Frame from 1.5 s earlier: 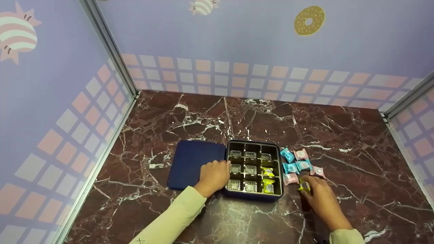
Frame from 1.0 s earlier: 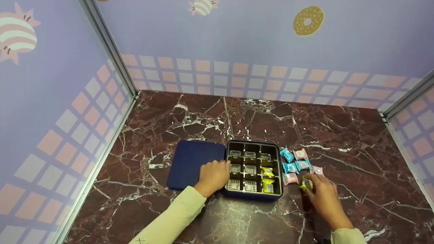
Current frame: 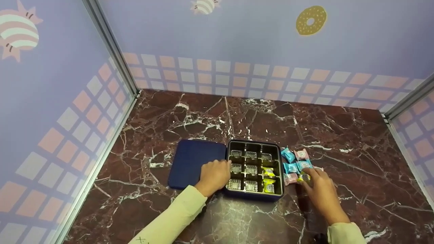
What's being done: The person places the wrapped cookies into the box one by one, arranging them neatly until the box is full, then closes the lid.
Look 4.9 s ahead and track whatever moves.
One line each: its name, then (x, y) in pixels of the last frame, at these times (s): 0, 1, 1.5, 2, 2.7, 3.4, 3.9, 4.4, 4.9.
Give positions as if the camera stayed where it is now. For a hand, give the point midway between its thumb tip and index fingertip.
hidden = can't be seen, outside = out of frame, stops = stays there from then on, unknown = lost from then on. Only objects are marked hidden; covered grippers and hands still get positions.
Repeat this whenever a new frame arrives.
yellow wrapped cookie: (304, 178) (300, 173) (298, 171) (295, 170) (291, 167) (287, 165) (285, 164) (283, 163) (281, 161)
right hand: (298, 173) (295, 168) (293, 167) (291, 165) (287, 163) (284, 160) (282, 158) (280, 157) (278, 156)

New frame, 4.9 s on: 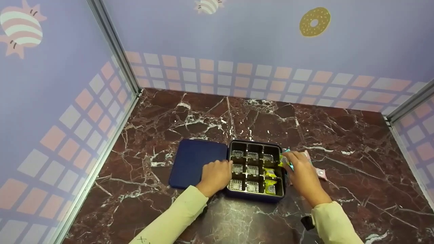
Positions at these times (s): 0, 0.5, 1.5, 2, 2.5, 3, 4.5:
yellow wrapped cookie: (283, 162) (281, 159) (278, 157) (276, 156) (275, 155) (273, 153) (269, 152)
right hand: (280, 157) (277, 155) (274, 153) (273, 151) (271, 151) (269, 150) (266, 150)

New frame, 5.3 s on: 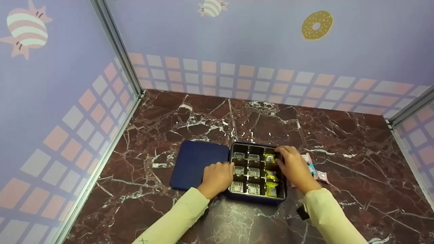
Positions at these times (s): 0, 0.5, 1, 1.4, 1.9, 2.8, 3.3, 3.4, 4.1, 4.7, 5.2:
right hand: (273, 152) (276, 153) (280, 156) (283, 158) (285, 166) (290, 178) (291, 181) stops

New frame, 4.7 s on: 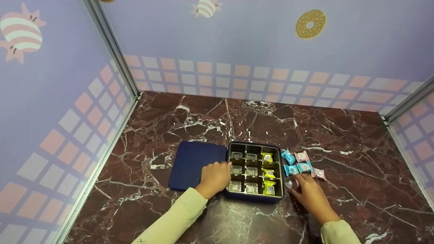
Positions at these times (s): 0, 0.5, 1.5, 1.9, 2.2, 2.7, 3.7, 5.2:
pink wrapped cookie: (292, 184) (294, 184) (294, 182) (294, 180) (294, 179) (294, 177) (291, 175) (276, 176)
right hand: (288, 180) (289, 180) (291, 179) (291, 178) (291, 177) (290, 174) (286, 172) (272, 172)

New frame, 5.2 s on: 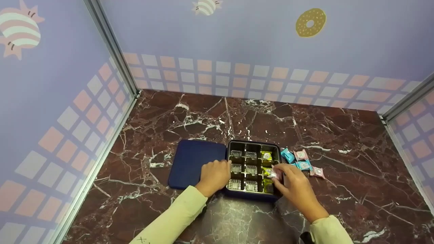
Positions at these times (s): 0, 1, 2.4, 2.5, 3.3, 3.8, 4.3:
pink wrapped cookie: (275, 174) (264, 177) (256, 182) (256, 182) (255, 183) stops
right hand: (272, 170) (261, 175) (251, 180) stops

